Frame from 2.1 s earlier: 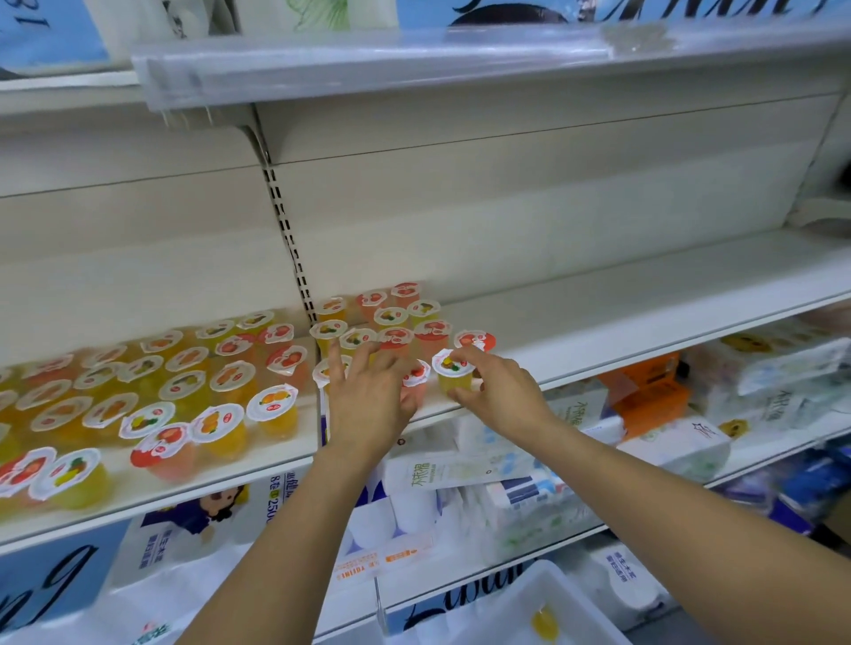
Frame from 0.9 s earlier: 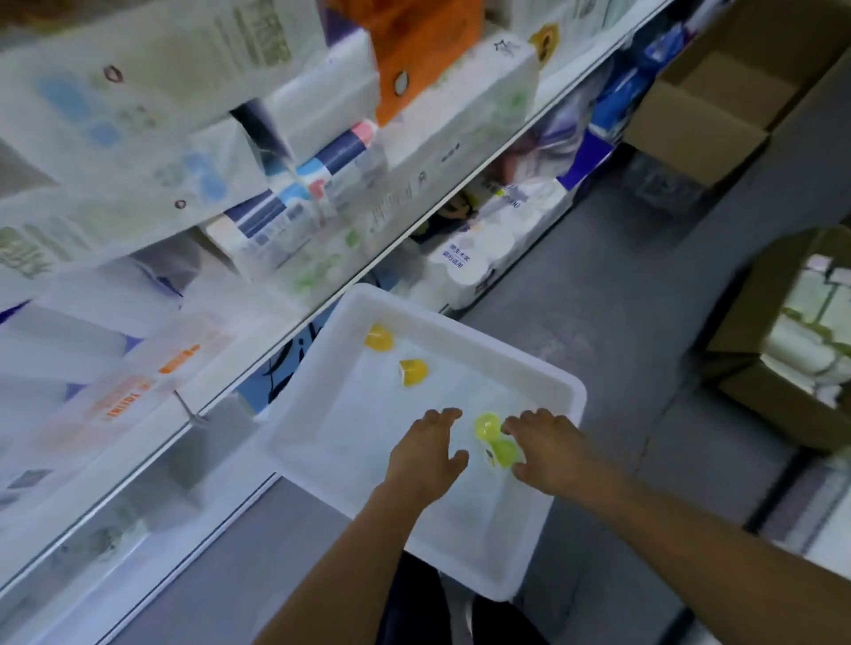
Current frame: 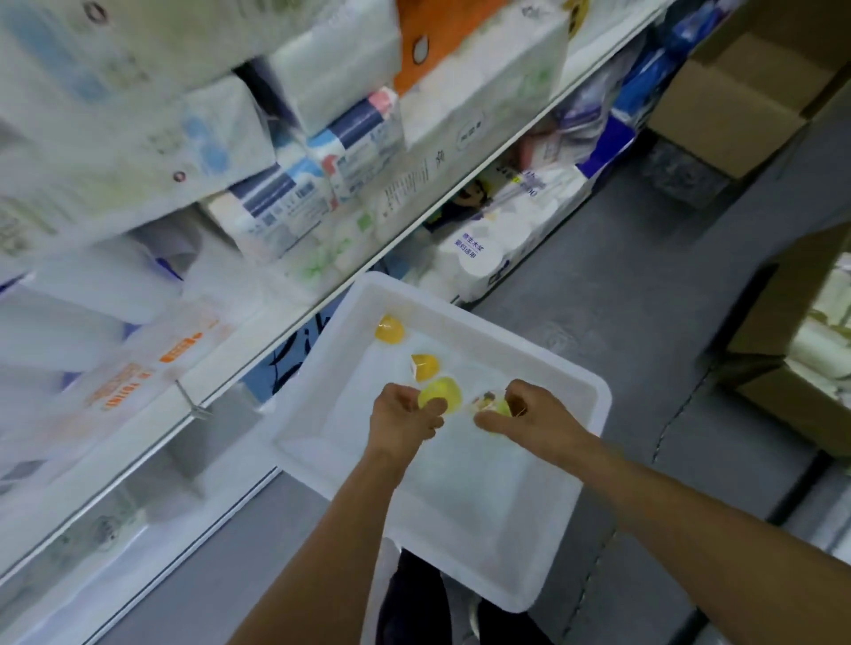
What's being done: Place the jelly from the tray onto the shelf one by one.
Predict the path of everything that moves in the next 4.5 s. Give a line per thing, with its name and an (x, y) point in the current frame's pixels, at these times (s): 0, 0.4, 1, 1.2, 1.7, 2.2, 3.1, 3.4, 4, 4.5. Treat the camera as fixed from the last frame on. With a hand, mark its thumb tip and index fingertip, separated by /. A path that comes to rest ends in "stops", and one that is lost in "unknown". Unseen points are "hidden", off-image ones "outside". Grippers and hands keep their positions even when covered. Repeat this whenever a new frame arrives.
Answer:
green jelly cup: (440, 395) (354, 275) hidden hidden hidden outside outside stops
green jelly cup: (493, 407) (417, 261) hidden outside outside outside outside stops
orange jelly cup: (390, 328) (390, 328) (390, 328) (390, 328) (390, 328) (390, 328) (390, 328) (390, 328) (401, 334) (386, 350)
orange jelly cup: (424, 367) (424, 367) (424, 367) (424, 367) (424, 367) (424, 367) (424, 367) (424, 367) (418, 367) (445, 383)
left hand: (443, 404)/(423, 400) (330, 281)/(353, 237) unknown
right hand: (473, 417)/(513, 416) (397, 218)/(397, 260) unknown

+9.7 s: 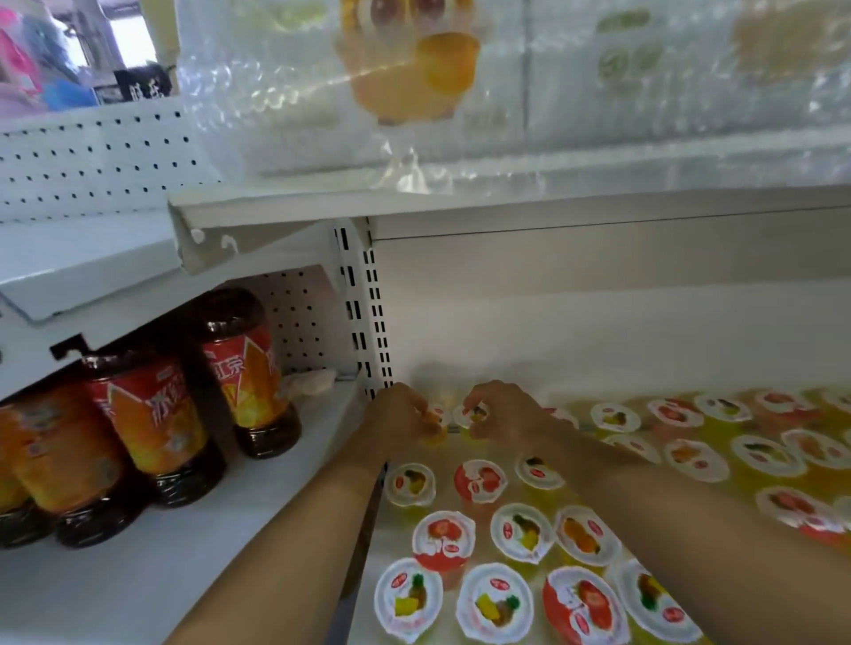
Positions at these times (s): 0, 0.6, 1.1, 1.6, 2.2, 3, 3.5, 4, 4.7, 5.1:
yellow pineapple jelly cup: (411, 487) (410, 483) (434, 450) (434, 451) (432, 454) (432, 454) (432, 454) (432, 454) hidden hidden
red strawberry jelly cup: (480, 483) (473, 477) (471, 449) (474, 447) stops
red strawberry jelly cup: (443, 540) (443, 540) (443, 540) (443, 540) (449, 536) (433, 496) stops
yellow pineapple jelly cup: (521, 535) (521, 535) (521, 535) (521, 535) (517, 526) (485, 489) stops
yellow pineapple jelly cup: (408, 601) (408, 601) (408, 601) (408, 601) (408, 601) (408, 601) (414, 589) (431, 542) (430, 555) (430, 555)
yellow pineapple jelly cup: (495, 605) (495, 605) (495, 605) (495, 605) (495, 605) (495, 605) (494, 594) (490, 541) stops
red strawberry jelly cup: (560, 419) (560, 419) (560, 419) (560, 419) (560, 419) (560, 419) (560, 419) (560, 419) (554, 425) (542, 414)
left hand: (438, 431)/(425, 429) (428, 490)/(409, 468) (445, 461)/(415, 465) (447, 453)/(416, 437) (461, 562)/(449, 507) (452, 513)/(423, 464) (447, 635)/(420, 530) (462, 572)/(409, 484) (464, 466)/(459, 440) (474, 430)/(480, 416)
right hand: (472, 431)/(465, 408) (462, 512)/(445, 471) (462, 463)/(473, 439) (460, 453)/(471, 433) (517, 564)/(482, 516) (470, 503)/(474, 476) (482, 639)/(462, 554) (478, 555)/(493, 520) (532, 443)/(529, 438) (539, 430)/(533, 406)

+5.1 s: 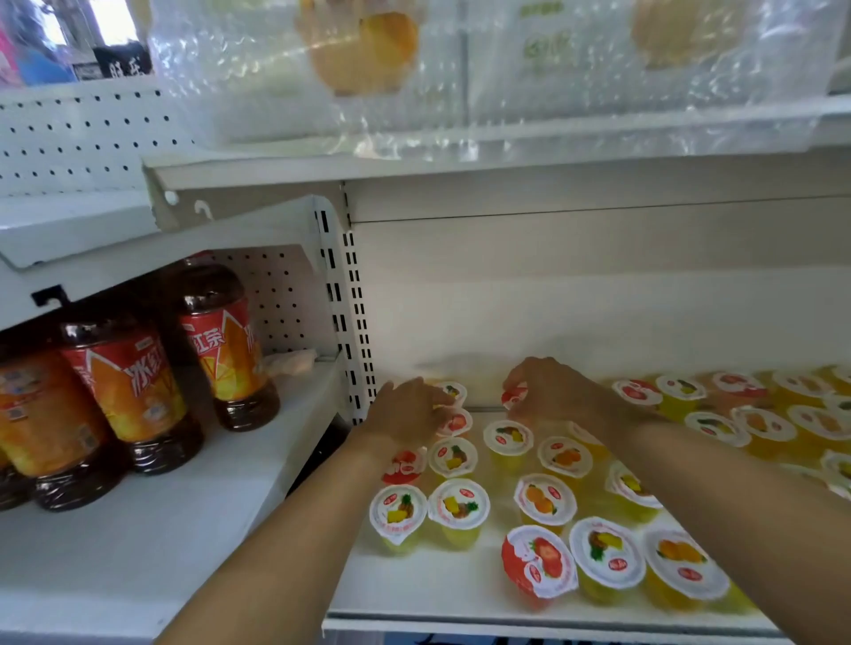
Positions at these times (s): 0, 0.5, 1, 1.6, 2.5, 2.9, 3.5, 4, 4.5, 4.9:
red strawberry jelly cup: (515, 395) (485, 391) stops
yellow pineapple jelly cup: (508, 439) (508, 439) (497, 429) (497, 420) stops
orange jelly cup: (545, 501) (545, 501) (545, 501) (545, 501) (504, 458) stops
red strawberry jelly cup: (537, 564) (537, 564) (537, 564) (537, 564) (537, 564) (526, 539) (520, 512) stops
left hand: (447, 407)/(455, 395) (450, 407)/(455, 399) (457, 427)/(462, 418) (470, 462)/(472, 460) (474, 481)/(479, 467) (476, 522)/(476, 498) (483, 448)/(486, 440) (498, 434)/(495, 411) (496, 481)/(492, 424) (500, 405)/(501, 386)
right hand: (509, 408)/(505, 386) (477, 408)/(474, 398) (493, 451)/(494, 416) (535, 482)/(508, 449) (497, 477)/(497, 454) (513, 581)/(501, 510) (514, 482)/(531, 455) (550, 390)/(556, 371) (517, 515)/(521, 472) (560, 403)/(575, 380)

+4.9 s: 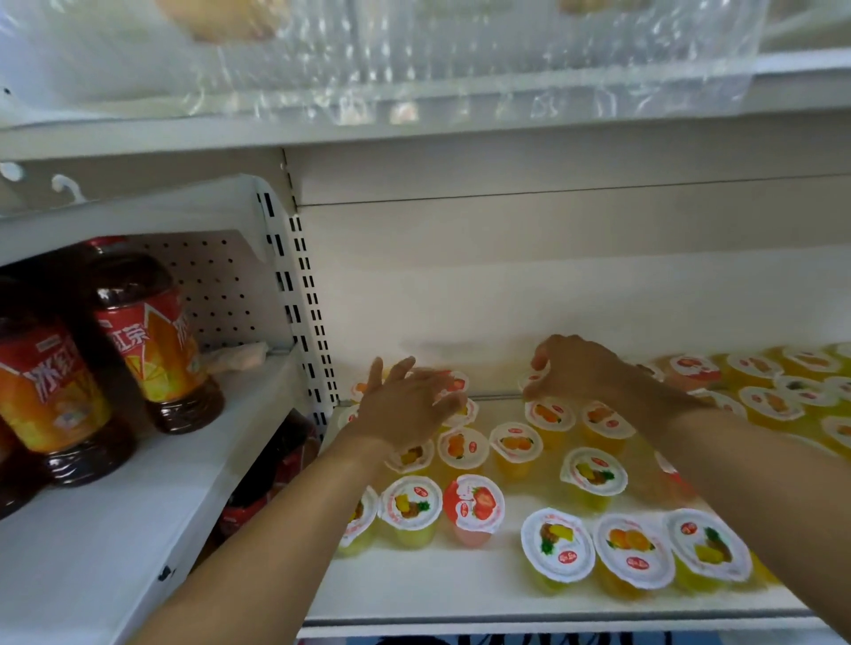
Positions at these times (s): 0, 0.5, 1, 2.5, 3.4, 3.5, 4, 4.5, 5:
yellow pineapple jelly cup: (535, 383) (487, 379) stops
orange jelly cup: (549, 415) (549, 415) (546, 417) (503, 411) stops
yellow pineapple jelly cup: (557, 547) (557, 547) (557, 547) (557, 547) (557, 547) (556, 546) (538, 513) stops
red strawberry jelly cup: (597, 379) (597, 379) (597, 379) (597, 379) (597, 379) (597, 379) (597, 379) (601, 379) (581, 375)
left hand: (458, 396)/(461, 376) (463, 391)/(462, 381) (461, 414)/(468, 409) (462, 421)/(469, 409) (493, 496)/(489, 481) (503, 554)/(493, 506) (490, 537)/(491, 502) (495, 394)/(500, 377) (498, 390)/(500, 378)
right hand: (521, 392)/(536, 367) (482, 389)/(485, 377) (526, 416)/(530, 393) (516, 400)/(512, 390) (522, 537)/(508, 475) (554, 610)/(520, 499) (527, 536)/(526, 486) (591, 379)/(597, 364) (571, 387)/(574, 359)

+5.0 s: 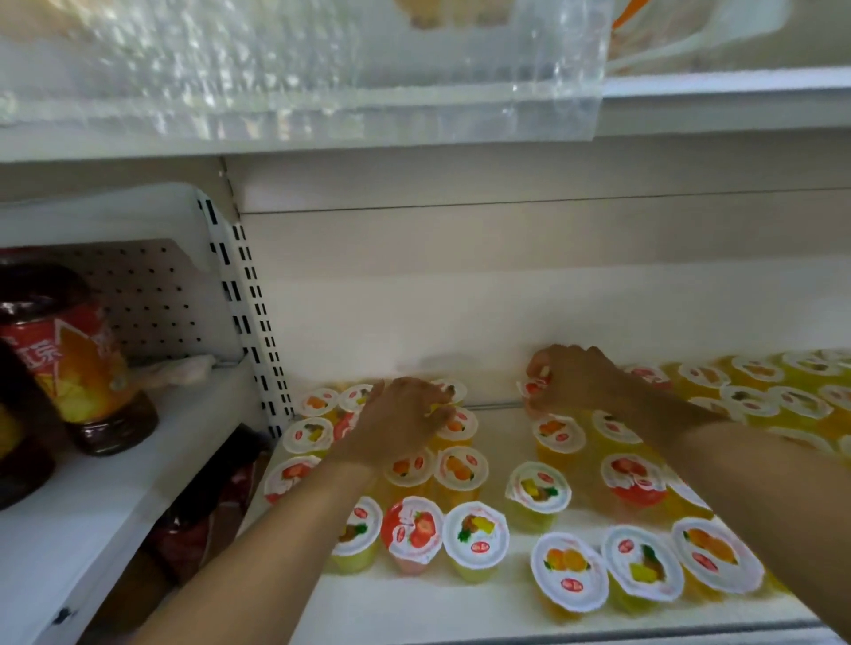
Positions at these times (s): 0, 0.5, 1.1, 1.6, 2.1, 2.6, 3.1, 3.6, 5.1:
red strawberry jelly cup: (536, 386) (489, 389) stops
orange jelly cup: (558, 434) (558, 434) (542, 429) (499, 422) stops
yellow pineapple jelly cup: (539, 489) (539, 489) (539, 489) (539, 489) (530, 481) (514, 465) stops
orange jelly cup: (569, 573) (569, 573) (569, 573) (569, 573) (569, 573) (569, 573) (569, 564) (542, 520) (526, 530)
yellow pineapple jelly cup: (593, 385) (593, 385) (593, 385) (593, 385) (593, 385) (593, 385) (593, 385) (593, 385) (535, 386)
left hand: (448, 402)/(453, 389) (449, 399)/(453, 383) (465, 437)/(469, 424) (466, 443)/(469, 424) (465, 468)/(467, 458) (464, 467)/(470, 455) (510, 569)/(502, 521) (504, 563)/(482, 518) (512, 402)/(505, 393)
right hand: (525, 398)/(530, 369) (475, 392)/(486, 372) (533, 450)/(526, 413) (484, 436)/(491, 412) (520, 511)/(508, 450) (494, 479)/(510, 447) (552, 633)/(530, 527) (525, 548)/(530, 500) (530, 403)/(528, 382)

